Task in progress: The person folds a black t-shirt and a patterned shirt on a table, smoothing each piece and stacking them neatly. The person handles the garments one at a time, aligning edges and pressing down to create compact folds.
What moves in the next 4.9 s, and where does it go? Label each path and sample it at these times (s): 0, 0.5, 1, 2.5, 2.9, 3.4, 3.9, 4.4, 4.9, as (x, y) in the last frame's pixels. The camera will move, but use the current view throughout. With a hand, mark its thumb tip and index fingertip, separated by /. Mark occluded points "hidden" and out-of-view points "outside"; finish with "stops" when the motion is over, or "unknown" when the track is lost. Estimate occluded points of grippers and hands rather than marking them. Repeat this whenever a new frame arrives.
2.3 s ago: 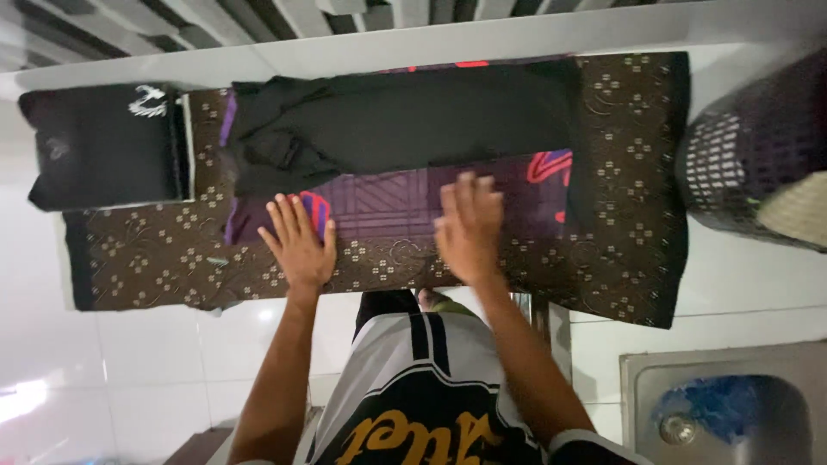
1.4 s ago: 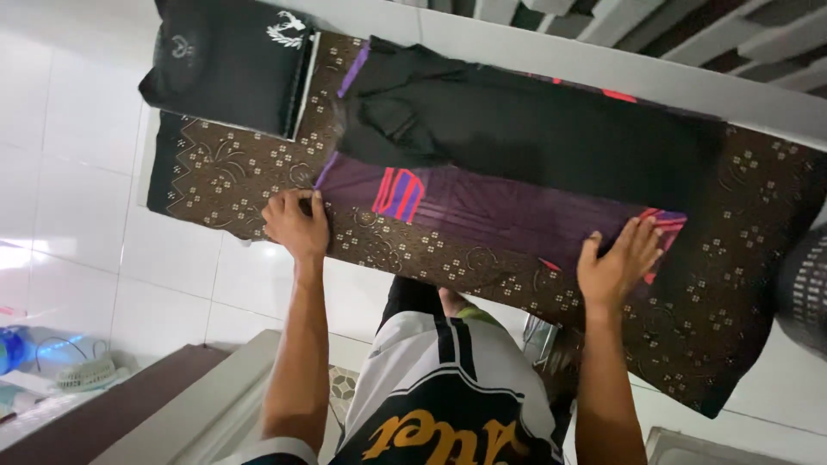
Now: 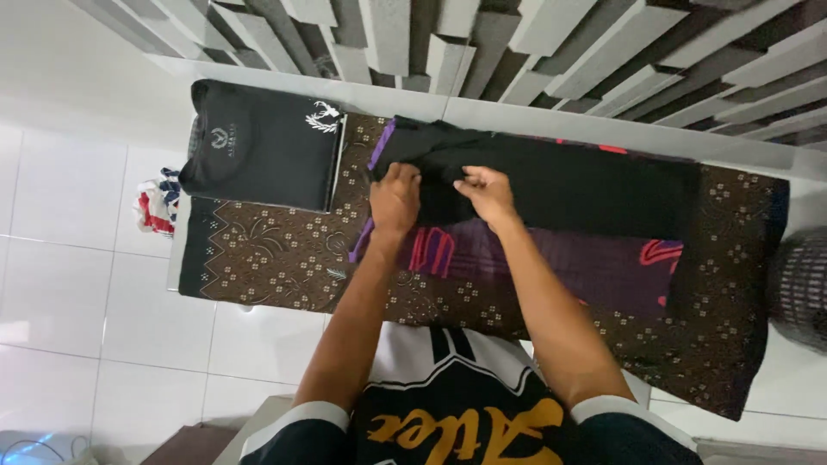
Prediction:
purple, red and black patterned shirt: (527, 213) (541, 210) (543, 199) (541, 197) (550, 198) (543, 204) stops
left hand: (416, 178)/(416, 174) (410, 171)/(402, 164) (404, 226)/(389, 219) (369, 233)/(364, 236) (445, 225)/(440, 205) (492, 238)/(485, 207) (524, 243)/(489, 208) (547, 254)/(527, 218) (545, 252)/(525, 215)
right hand: (455, 182)/(463, 169) (477, 191)/(475, 179) (478, 220)/(468, 214) (449, 219)/(435, 189) (463, 247)/(467, 218) (503, 249)/(501, 225) (624, 249)/(657, 223) (687, 258)/(711, 231) (601, 276)/(613, 248)

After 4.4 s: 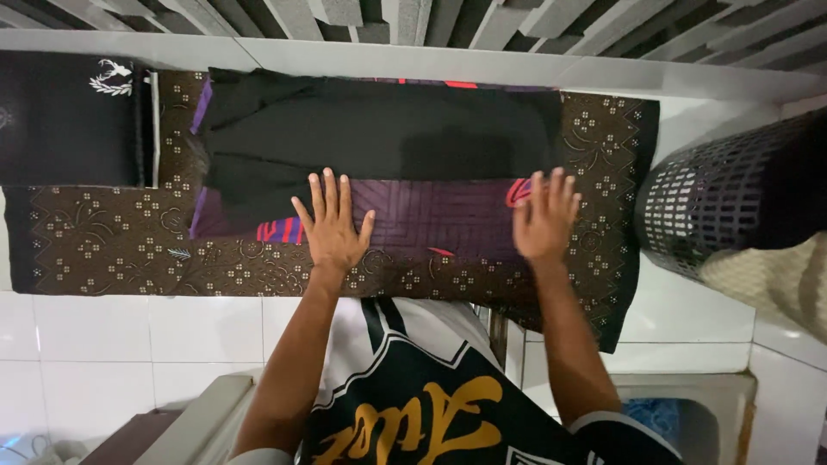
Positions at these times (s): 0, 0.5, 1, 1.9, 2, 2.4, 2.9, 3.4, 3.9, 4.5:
purple, red and black patterned shirt: (381, 165) (381, 165) (381, 165) (381, 165) (381, 165) (381, 165) (372, 164) (367, 170) (365, 180) (367, 187)
left hand: (373, 213)/(345, 177) (371, 211)/(343, 174) (363, 212)/(342, 178) (210, 209)/(186, 196) (192, 199)/(169, 192) (220, 116)/(195, 98) (236, 101)/(209, 70) (189, 94)/(177, 71) (214, 210)/(209, 191) (218, 210)/(198, 211)
right hand: (521, 202)/(537, 172) (436, 230)/(439, 199) (387, 217)/(383, 184) (509, 210)/(520, 182) (524, 205)/(537, 182) (526, 131)/(545, 108) (522, 102)/(538, 95) (532, 108)/(542, 95) (526, 186)/(520, 183) (530, 206)/(527, 196)

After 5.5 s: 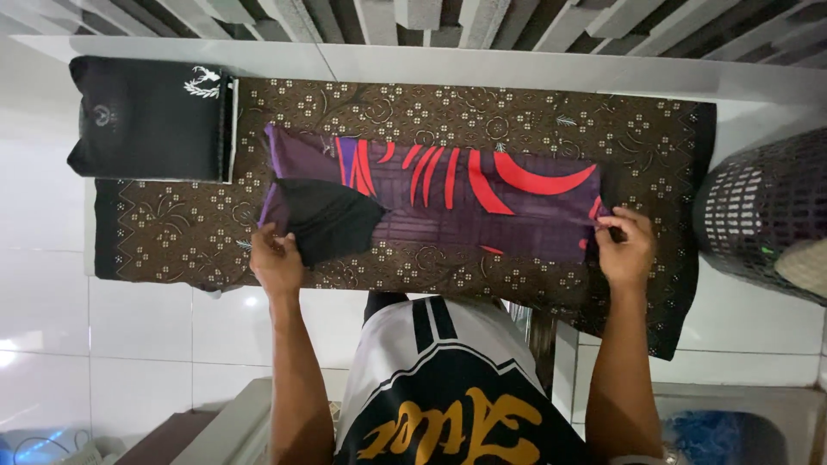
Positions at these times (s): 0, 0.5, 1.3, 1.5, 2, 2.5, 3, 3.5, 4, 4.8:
left hand: (289, 237)/(273, 226) (418, 213)/(414, 209) (431, 204)/(426, 168) (429, 205)/(423, 168) (429, 207)/(423, 170) (409, 200)/(395, 164) (295, 154)/(275, 133) (292, 191)/(277, 177) (305, 253)/(297, 240) (309, 188)/(302, 167)
right hand: (602, 227)/(602, 220) (608, 223)/(610, 216) (469, 195)/(480, 165) (559, 197)/(595, 179) (498, 199)/(506, 170) (513, 210)/(526, 179) (510, 212)/(520, 183) (510, 212)/(518, 184) (367, 239)/(355, 238) (372, 189)/(381, 164)

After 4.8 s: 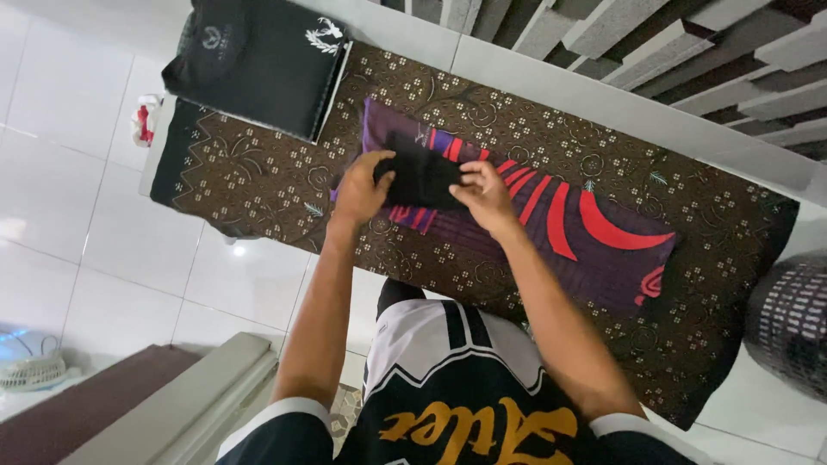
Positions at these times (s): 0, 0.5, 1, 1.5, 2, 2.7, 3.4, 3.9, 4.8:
purple, red and black patterned shirt: (507, 213) (519, 213) (523, 224) stops
left hand: (393, 174)/(393, 152) (397, 182)/(393, 141) (436, 184)/(405, 145) (442, 186)/(447, 146) (474, 197)/(473, 165) (502, 204)/(493, 166) (559, 254)/(565, 220) (574, 256)/(579, 220) (626, 305)/(631, 277)
right hand: (452, 190)/(464, 166) (465, 205)/(469, 176) (452, 206)/(480, 170) (474, 198)/(490, 169) (522, 222)/(542, 196) (631, 252)/(662, 230) (655, 273)/(695, 251) (674, 262)/(725, 264) (639, 278)/(656, 282)

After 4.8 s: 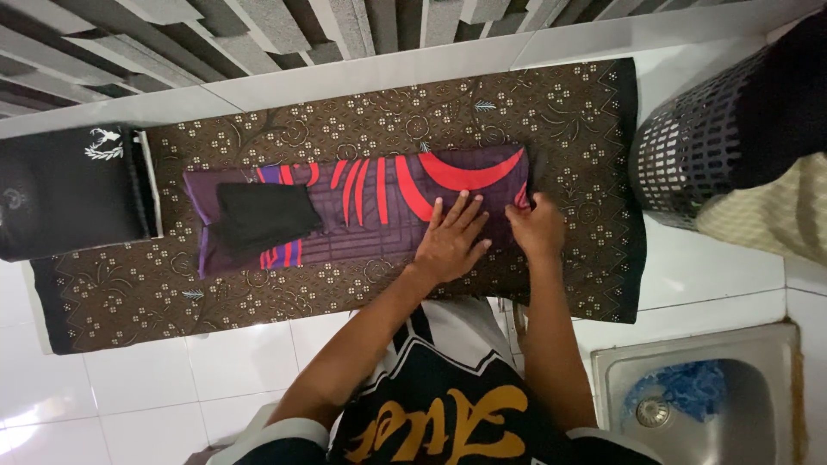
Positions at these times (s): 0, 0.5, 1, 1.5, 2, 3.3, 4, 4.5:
purple, red and black patterned shirt: (368, 209) (339, 212) (326, 206) stops
left hand: (490, 244)/(487, 215) (381, 164)/(424, 149) (322, 178)/(356, 157) (324, 174)/(338, 164) (348, 197)/(306, 168) (349, 197)/(318, 170) (345, 212)/(320, 175) (369, 202)/(350, 168)
right hand: (507, 209)/(528, 205) (417, 214)/(430, 196) (404, 211)/(410, 185) (366, 211)/(362, 180) (356, 211)/(352, 182) (416, 220)/(422, 174) (414, 211)/(413, 175) (408, 194)/(422, 151)

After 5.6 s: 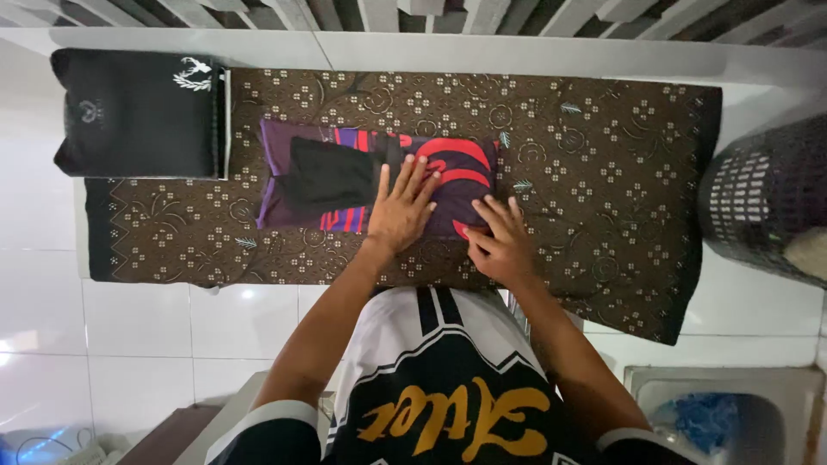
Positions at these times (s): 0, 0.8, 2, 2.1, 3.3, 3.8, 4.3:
purple, red and black patterned shirt: (380, 183) (380, 183) (378, 191) (379, 190) (421, 192) (405, 183) (400, 182)
left hand: (434, 205)/(440, 174) (441, 204)/(440, 170) (454, 201)/(439, 161) (457, 202)/(443, 164) (510, 203)/(497, 165) (458, 166)/(469, 145) (373, 173)/(379, 144)
right hand: (472, 237)/(462, 230) (522, 215)/(518, 194) (490, 178)/(497, 177) (482, 179)/(491, 185) (534, 179)/(540, 187) (431, 162)/(440, 169) (428, 188)/(432, 154)

